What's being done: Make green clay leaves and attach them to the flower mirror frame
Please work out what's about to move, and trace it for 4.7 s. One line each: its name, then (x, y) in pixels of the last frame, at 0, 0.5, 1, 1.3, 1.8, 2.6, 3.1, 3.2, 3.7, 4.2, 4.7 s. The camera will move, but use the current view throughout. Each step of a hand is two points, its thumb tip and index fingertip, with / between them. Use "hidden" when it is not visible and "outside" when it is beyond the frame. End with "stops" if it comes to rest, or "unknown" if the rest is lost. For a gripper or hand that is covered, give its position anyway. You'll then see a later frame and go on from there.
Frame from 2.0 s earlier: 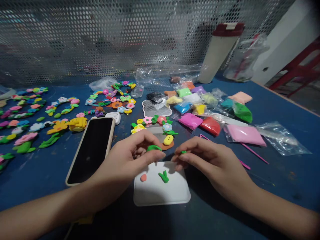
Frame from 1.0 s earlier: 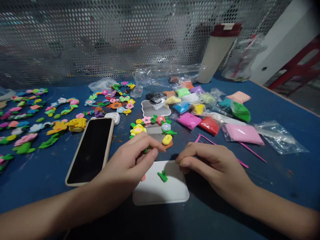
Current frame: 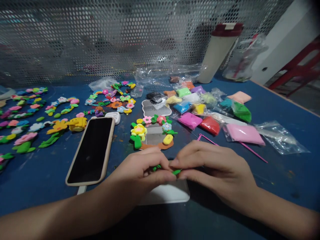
green clay lump: (156, 167) (158, 174) (155, 171) hidden hidden hidden hidden hidden hidden hidden (153, 161)
thin green clay leaf: (177, 172) (175, 177) (174, 174) (170, 174) (168, 175) hidden hidden hidden hidden hidden hidden
left hand: (173, 173)/(168, 185) (179, 182)/(171, 194) (172, 174)/(167, 183) (158, 180)/(146, 180) (162, 183)/(149, 176) (165, 184)/(152, 172) (164, 184)/(151, 173) (164, 184)/(151, 174) (163, 184)/(152, 174) (152, 176)/(156, 176) (159, 174)/(155, 175)
right hand: (179, 172)/(169, 171) (181, 173)/(176, 181) (178, 169)/(173, 174) (172, 173)/(171, 177) (172, 171)/(169, 178) (176, 174)/(175, 182) (176, 181)/(171, 187) (175, 182)/(170, 188) (180, 175)/(176, 181) (182, 177)/(176, 185) (180, 176)/(168, 184)

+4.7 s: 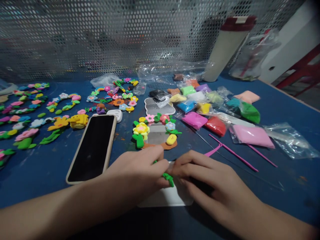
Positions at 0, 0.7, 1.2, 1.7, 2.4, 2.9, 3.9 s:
green clay leaf sprig: (169, 179) (175, 174) (175, 174) (177, 185) (177, 189) (176, 182) (173, 181)
left hand: (162, 176)/(158, 177) (180, 180)/(163, 188) (174, 172)/(166, 188) (175, 191)/(169, 197) (164, 192)/(164, 189) (167, 181)/(160, 192) (171, 186)/(164, 193)
right hand: (186, 179)/(173, 188) (181, 180)/(181, 188) (183, 180)/(184, 190) (182, 185)/(181, 198) (179, 187)/(176, 199) (177, 188)/(178, 197) (181, 185)/(185, 200)

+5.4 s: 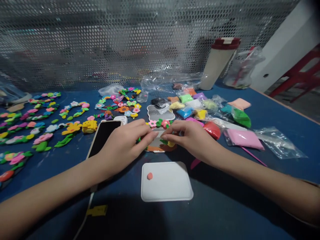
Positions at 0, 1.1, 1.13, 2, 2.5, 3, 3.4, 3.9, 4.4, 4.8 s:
left hand: (154, 134)/(146, 145) (160, 151)/(156, 154) (160, 151)/(156, 154) (160, 146)/(164, 140) (159, 139)/(158, 141) (164, 142)/(164, 142) (163, 143)/(163, 142) (162, 142)/(161, 141) (165, 143)/(164, 140) (166, 142)/(162, 143)
right hand: (163, 137)/(163, 141) (163, 141)/(163, 145) (163, 141)/(163, 145) (175, 153)/(166, 149) stops

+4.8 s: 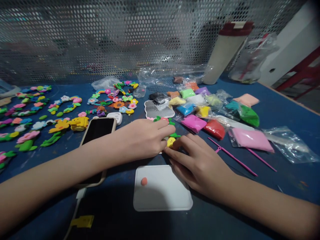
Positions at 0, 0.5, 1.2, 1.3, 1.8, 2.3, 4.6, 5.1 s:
broad green clay leaf: hidden hidden hidden hidden hidden hidden (202, 175) (193, 169)
left hand: (163, 143)/(159, 144) (162, 143)/(159, 143) (160, 140)/(157, 139) (160, 141)/(158, 140) (158, 125)/(160, 126) (164, 138)/(158, 137) unknown
right hand: (173, 158)/(162, 151) (172, 157)/(161, 149) (173, 159)/(162, 150) (173, 159)/(162, 151) (182, 167)/(176, 171) (176, 162)/(171, 165) (214, 176)/(199, 172) (193, 173)/(182, 173)

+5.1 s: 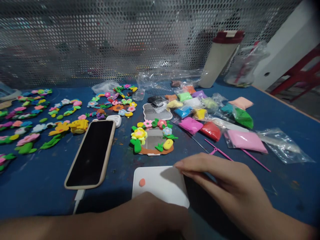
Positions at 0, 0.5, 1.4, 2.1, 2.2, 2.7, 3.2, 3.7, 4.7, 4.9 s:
green clay lump: hidden hidden hidden hidden hidden hidden (172, 194) (170, 216) hidden hidden
broad green clay leaf: (188, 169) (183, 166) hidden (183, 186) (184, 191) (186, 181) (188, 174) (189, 167) (184, 176) (185, 178)
left hand: outside outside outside (197, 224)/outside (202, 218)/outside (205, 228)/(176, 232) (187, 205)/(192, 202) outside outside outside
right hand: (189, 173)/(178, 173) (184, 167)/(178, 173) (180, 176)/(182, 188) (185, 181)/(178, 187) (189, 189)/(177, 194) (192, 213)/(173, 219) (209, 199)/(211, 223) (189, 165)/(187, 174) (180, 176)/(181, 181) (183, 176)/(184, 186)

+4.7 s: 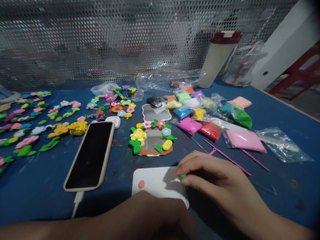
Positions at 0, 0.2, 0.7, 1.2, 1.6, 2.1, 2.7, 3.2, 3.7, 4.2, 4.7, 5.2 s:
broad green clay leaf: (182, 177) (183, 179) (182, 178) (178, 179) (179, 180) (177, 178) (178, 182) (176, 180) (176, 180) (178, 178) (178, 179) (176, 179)
left hand: outside outside (174, 185)/(171, 166) (177, 181)/(181, 172) (174, 166)/(156, 178) (171, 164)/(161, 176) (158, 191)/(182, 181) (167, 179)/(174, 177) (170, 172)/(171, 181) (173, 173)/(168, 188) (177, 185)/(174, 187) (173, 182)/(174, 184)
right hand: (179, 177)/(180, 182) (182, 177)/(183, 187) (175, 182)/(176, 180) (176, 184)/(176, 186) (175, 183)/(175, 189) (176, 177)/(175, 186) (178, 180)/(180, 195) (176, 181)/(172, 186) (178, 181)/(182, 190) (177, 185)/(172, 174) (179, 183)/(171, 170) (182, 174)/(185, 186)

